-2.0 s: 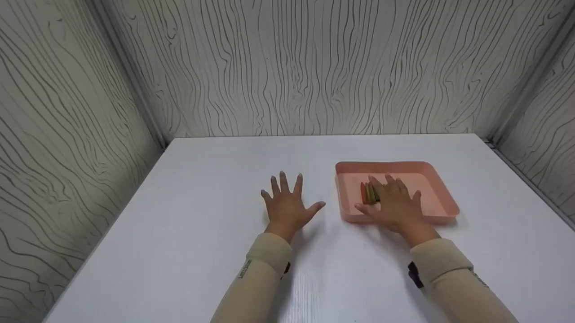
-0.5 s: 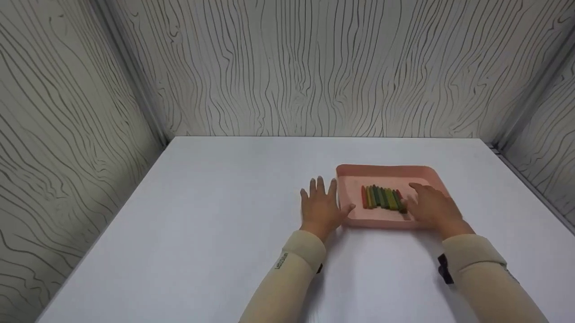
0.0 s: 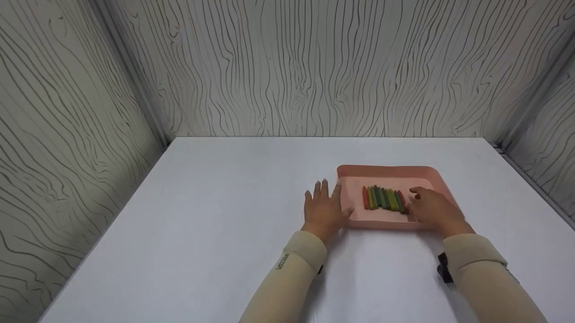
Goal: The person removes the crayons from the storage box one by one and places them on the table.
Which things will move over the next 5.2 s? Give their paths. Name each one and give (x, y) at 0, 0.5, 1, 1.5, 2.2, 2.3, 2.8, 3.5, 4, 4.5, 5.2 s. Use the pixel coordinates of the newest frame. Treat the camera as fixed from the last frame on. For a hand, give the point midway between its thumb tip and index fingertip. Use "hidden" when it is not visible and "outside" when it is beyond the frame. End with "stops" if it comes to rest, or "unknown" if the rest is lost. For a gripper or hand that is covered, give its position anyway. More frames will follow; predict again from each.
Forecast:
pink storage tray: (399, 196) (397, 197) (386, 200) (372, 206) (345, 210) (342, 210) (330, 211) (324, 209) stops
red crayon: (402, 199) (400, 199) (391, 202) (378, 207) (356, 210) (354, 210) (349, 198) (387, 195) (385, 208) (383, 211) (382, 215)
left hand: (353, 203) (348, 206) (337, 210) (322, 215) (296, 220) (293, 221) (283, 219) (274, 218) stops
right hand: (414, 203) (409, 206) (399, 211) (383, 218) (361, 221) (359, 219) (358, 208) (394, 203) (392, 217) (391, 220) (388, 223)

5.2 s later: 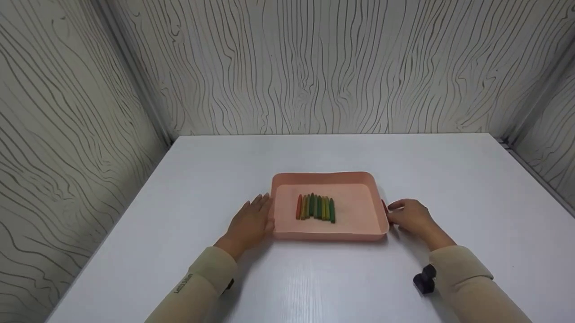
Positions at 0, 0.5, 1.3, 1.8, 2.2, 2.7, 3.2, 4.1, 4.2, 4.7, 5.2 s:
right hand: (393, 220) (399, 213) (401, 196) (392, 182) (375, 179) (354, 190) (346, 198) (341, 213) (340, 214) (338, 218) (343, 217)

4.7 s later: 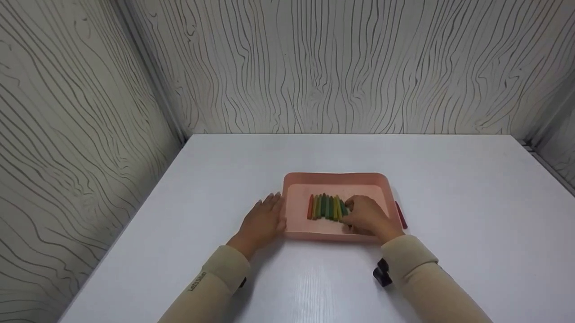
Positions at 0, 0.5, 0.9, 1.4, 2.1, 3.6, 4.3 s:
dark green crayon: (345, 210) (347, 209) (352, 201) (362, 189) (390, 185) (405, 212) (406, 215)
right hand: (350, 219) (355, 218) (359, 211) (369, 196) (397, 194) (414, 222) (421, 220)

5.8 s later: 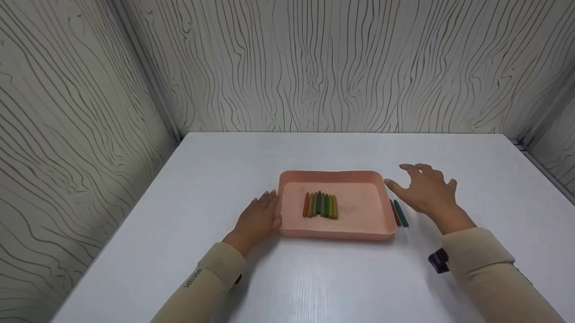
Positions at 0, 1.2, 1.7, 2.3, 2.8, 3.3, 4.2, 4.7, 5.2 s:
yellow crayon: (335, 207) (335, 207) (335, 207) (335, 207) (336, 206) (337, 205) (346, 191) (372, 180) (395, 189)
right hand: (400, 181) (352, 197) (348, 205) (344, 211) (343, 217) (346, 216) (353, 199) (380, 190) (404, 199)

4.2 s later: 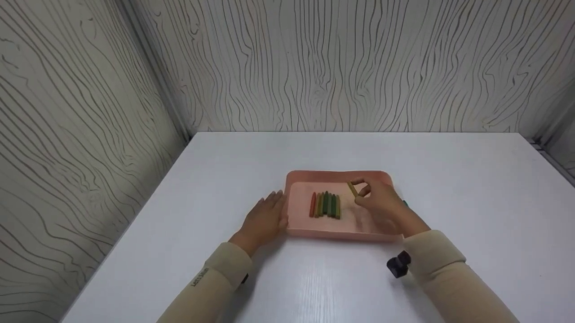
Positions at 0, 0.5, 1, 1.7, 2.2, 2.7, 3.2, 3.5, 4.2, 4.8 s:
yellow crayon: (354, 191) (380, 181) (404, 189) (414, 208) (414, 212) stops
right hand: (361, 199) (388, 191) (413, 200) (423, 218) (423, 221) (424, 221) (431, 211) (433, 201) (420, 182) (382, 181)

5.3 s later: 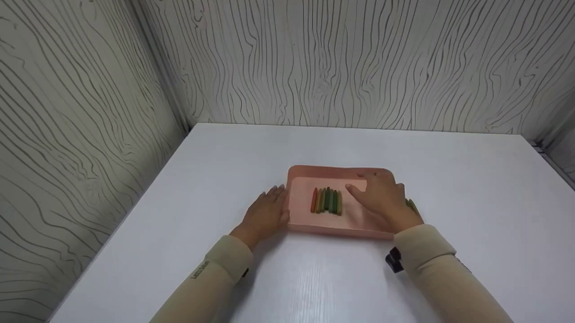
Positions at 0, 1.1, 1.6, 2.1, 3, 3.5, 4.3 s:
yellow-green crayon: (340, 203) (339, 201) (342, 201) (346, 201) (369, 183) (398, 181) (423, 203)
right hand: (360, 187) (348, 211) (352, 221) (357, 213) (378, 195) (408, 196) (432, 218)

